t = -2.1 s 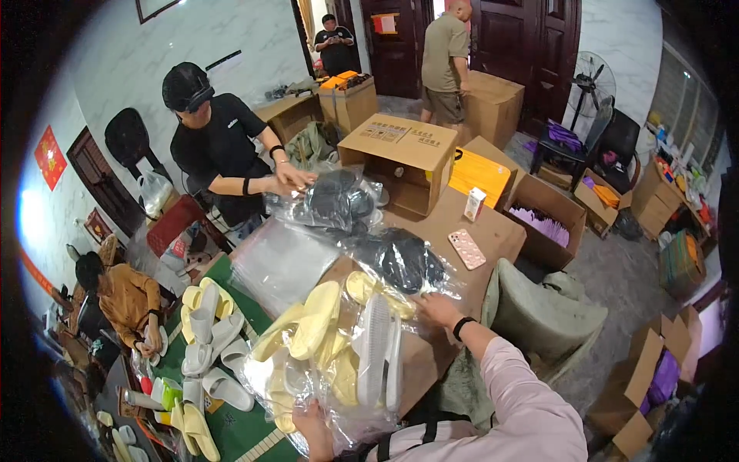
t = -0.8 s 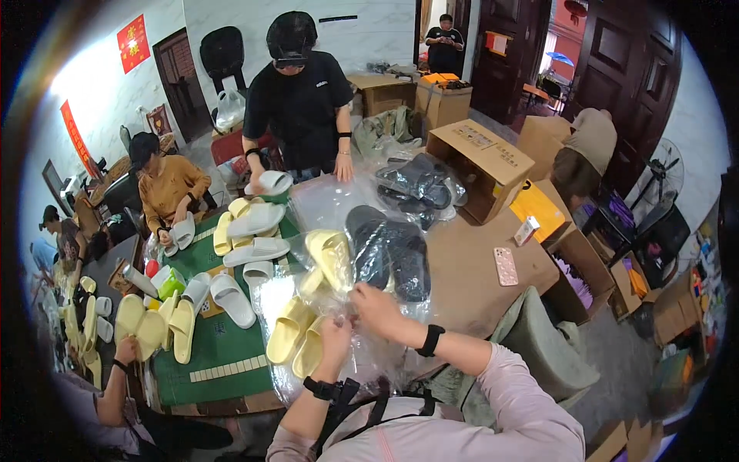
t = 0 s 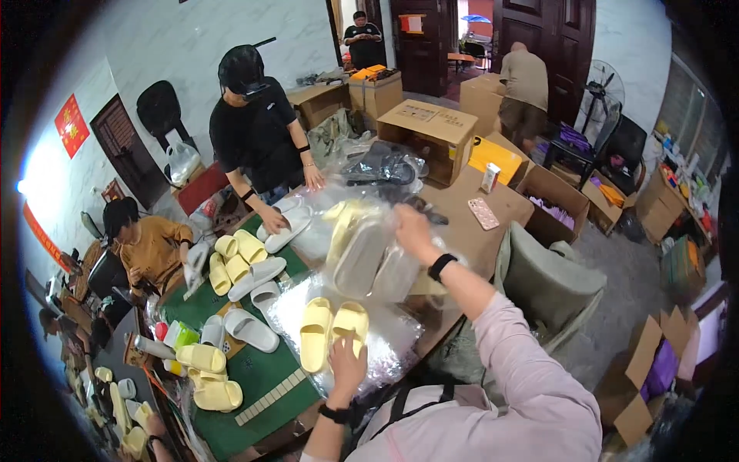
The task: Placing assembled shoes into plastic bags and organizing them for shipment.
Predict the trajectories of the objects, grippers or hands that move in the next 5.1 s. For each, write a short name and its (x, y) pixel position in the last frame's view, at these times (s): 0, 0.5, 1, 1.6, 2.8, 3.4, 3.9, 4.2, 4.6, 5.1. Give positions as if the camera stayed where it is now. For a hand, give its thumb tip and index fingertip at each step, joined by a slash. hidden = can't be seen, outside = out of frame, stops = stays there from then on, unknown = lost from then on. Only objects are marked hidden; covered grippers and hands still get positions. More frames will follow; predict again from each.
bunch of bagged slippers: (372, 248) (490, 266) (551, 404) (558, 430) (520, 339) (532, 338) (518, 342) stops
green woven sack: (545, 289) (545, 289) (545, 289) (535, 302) (568, 306) (568, 316) (562, 315) (568, 320) (561, 320) (542, 327)
left hand: (365, 349)/(353, 332) (411, 392)/(414, 382) (469, 396)/(473, 385) (496, 353)/(508, 328) (462, 397)/(462, 397) (486, 406)/(479, 405) (495, 380)/(502, 379) (489, 391)/(500, 385) (488, 381)/(496, 378) (468, 384)/(484, 377)
right hand: (401, 222)/(397, 210) (572, 300)/(581, 285) (570, 423)/(577, 421) (563, 457)/(571, 454) (534, 375)/(539, 368) (504, 353)/(507, 346) (518, 398)/(526, 391) (542, 404)/(541, 405) (551, 395)/(546, 396) (542, 398)/(540, 399)

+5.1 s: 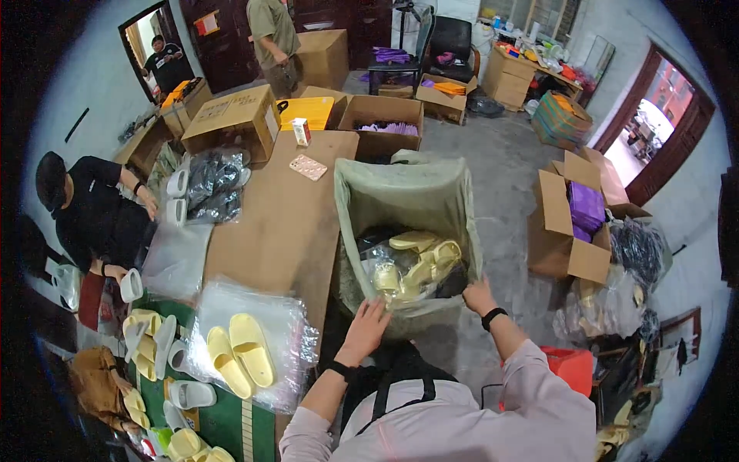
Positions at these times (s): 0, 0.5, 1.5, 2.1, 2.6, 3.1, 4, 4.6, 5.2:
green woven sack: (406, 240) (401, 243) (393, 214) stops
pair of yellow slippers: (240, 353) (240, 353) (243, 357) (250, 352) (242, 321) (301, 321) (311, 279) (304, 272) (256, 332)
clear plastic bag: hidden hidden hidden hidden (303, 236) (303, 236) (303, 236) (289, 245) (260, 345)
left hand: (378, 328)/(388, 314) (326, 369)/(329, 354) (304, 391)/(285, 381) (309, 392)/(292, 382) (291, 378)/(281, 367) (311, 372)/(298, 360) (281, 320)/(276, 313) (272, 280)/(275, 287) (257, 380)/(267, 384)
right hand: (470, 296)/(469, 298) (438, 306)/(441, 305) (282, 374)/(272, 369) (250, 373)/(248, 352) (260, 324)/(254, 322) (305, 310)/(303, 313) (313, 268)/(320, 275) (315, 265)/(319, 271) (257, 331)/(261, 332)

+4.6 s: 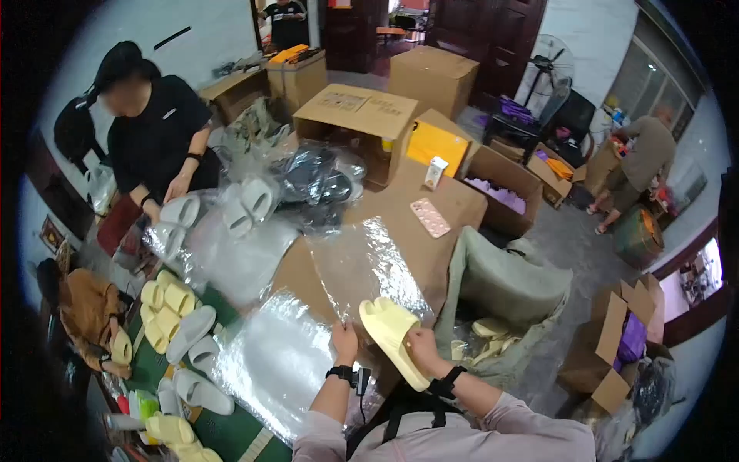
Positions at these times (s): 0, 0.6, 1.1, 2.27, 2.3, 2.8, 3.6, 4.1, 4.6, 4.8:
pair of yellow slippers: (395, 337) (321, 374) (332, 378) (323, 386) (323, 386) (357, 382) (365, 409) (366, 410) (357, 424) (367, 405)
clear plastic bag: (367, 275) (298, 367) (296, 374) (297, 367) (296, 368) (293, 368) (295, 360) (295, 362) (290, 364) (295, 361)
left hand: (348, 319)/(345, 326) (288, 411)/(297, 417) (264, 418)/(264, 418) (305, 428)/(290, 422) (308, 427)/(293, 418) (333, 417)/(327, 405) (338, 410)/(314, 394) (339, 411)/(316, 392) (317, 398)/(303, 386) (321, 394)/(314, 381)
right hand: (408, 333)/(408, 339) (318, 377)/(320, 377) (327, 383)/(330, 384) (318, 394)/(320, 389) (317, 392)/(320, 389) (365, 380)/(360, 379) (374, 409)/(367, 409) (376, 408)/(367, 407) (370, 423)/(361, 424) (371, 410)/(364, 409)

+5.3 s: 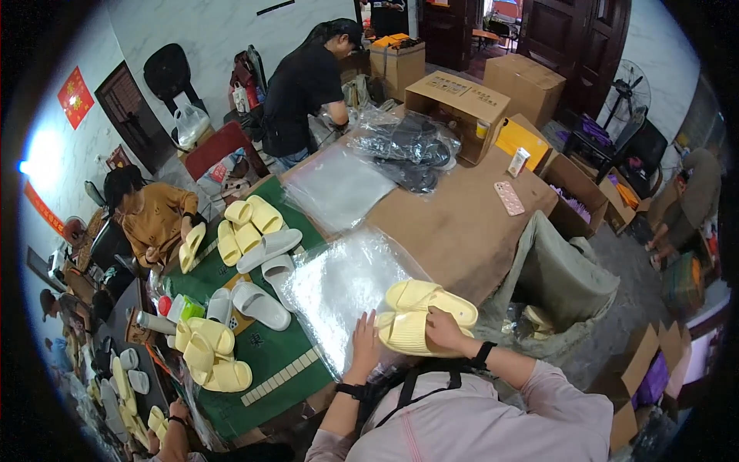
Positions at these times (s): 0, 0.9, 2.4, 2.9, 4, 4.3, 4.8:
pair of yellow slippers: (425, 318) (431, 254) (430, 230) stops
clear plastic bag: (358, 300) (431, 273) (437, 245) stops
pair of grey slippers: (244, 306) (244, 306) (251, 299) (255, 307) (391, 174) (367, 288) (370, 282)
left hand: (376, 329)/(372, 312) (412, 355)/(413, 335) (271, 320)/(264, 310) (298, 343)/(281, 331) (472, 300)/(475, 280) (377, 330)/(373, 313) (365, 316)/(361, 312)
right hand: (423, 325)/(427, 324) (425, 257)/(423, 255) (361, 364)/(362, 358) (368, 380)/(366, 378) (505, 361)/(495, 349) outside outside

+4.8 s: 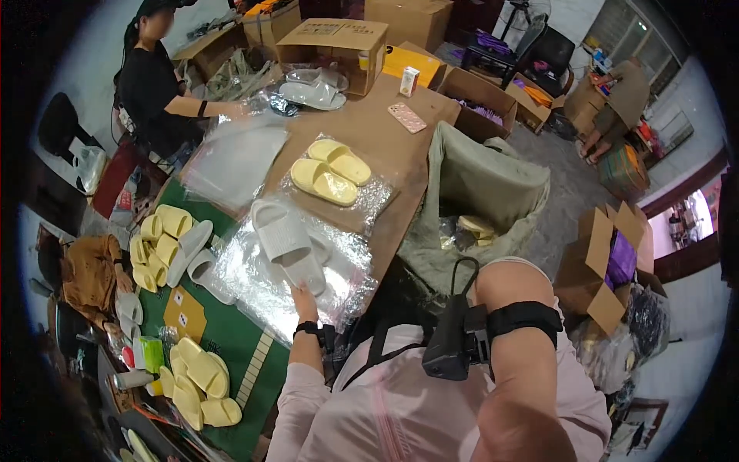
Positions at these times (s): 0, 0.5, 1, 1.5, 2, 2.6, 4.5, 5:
pair of grey slippers: (289, 245) (298, 240) (281, 238) (264, 254) (284, 248) (291, 261) (324, 329) (329, 284)
left hand: (302, 282)/(297, 279) (309, 282)/(309, 283) (309, 286)/(314, 283) (326, 308)/(314, 297) (335, 317)/(329, 310) (348, 335)/(335, 312) (305, 296)/(304, 287) (290, 289)/(288, 279)
right hand: outside (388, 413)/(359, 387) (304, 262)/(302, 247) (306, 272)/(297, 242) (312, 244)/(304, 223) (310, 283)/(303, 279) (370, 302)/(358, 303) (361, 277)/(354, 277)

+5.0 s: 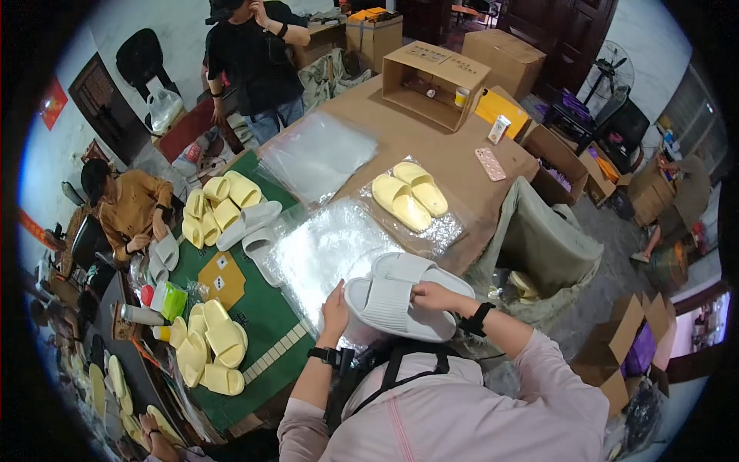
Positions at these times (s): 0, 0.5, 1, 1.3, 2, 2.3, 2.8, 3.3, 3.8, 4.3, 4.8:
pair of grey slippers: (404, 298) (396, 315) (403, 286) (401, 282) (411, 295) (407, 294) (398, 303) (383, 282) (383, 253) (397, 215) (395, 191)
clear plastic bag: (341, 266) (342, 265) (339, 269) (339, 271) (344, 270) (344, 269) (342, 267) (349, 269) (363, 262) (393, 233) (404, 200)
left hand: (342, 290)/(342, 281) (346, 288)/(348, 279) (341, 290)/(341, 279) (335, 292)/(329, 277) (366, 293)/(366, 277) (366, 295)/(364, 276) (355, 289)/(353, 271) (376, 303)/(379, 284) (408, 318)/(418, 304) (359, 324)/(352, 313) (371, 328)/(363, 318)
right hand: (413, 300)/(406, 298) (402, 302)/(406, 309) (404, 288)/(407, 290) (398, 304)/(401, 298) (395, 323)/(393, 313) (391, 319)/(388, 309) (398, 323)/(394, 316) (378, 304)/(376, 296) (371, 278)/(369, 270) (396, 225)/(397, 220) (419, 248)/(417, 233)

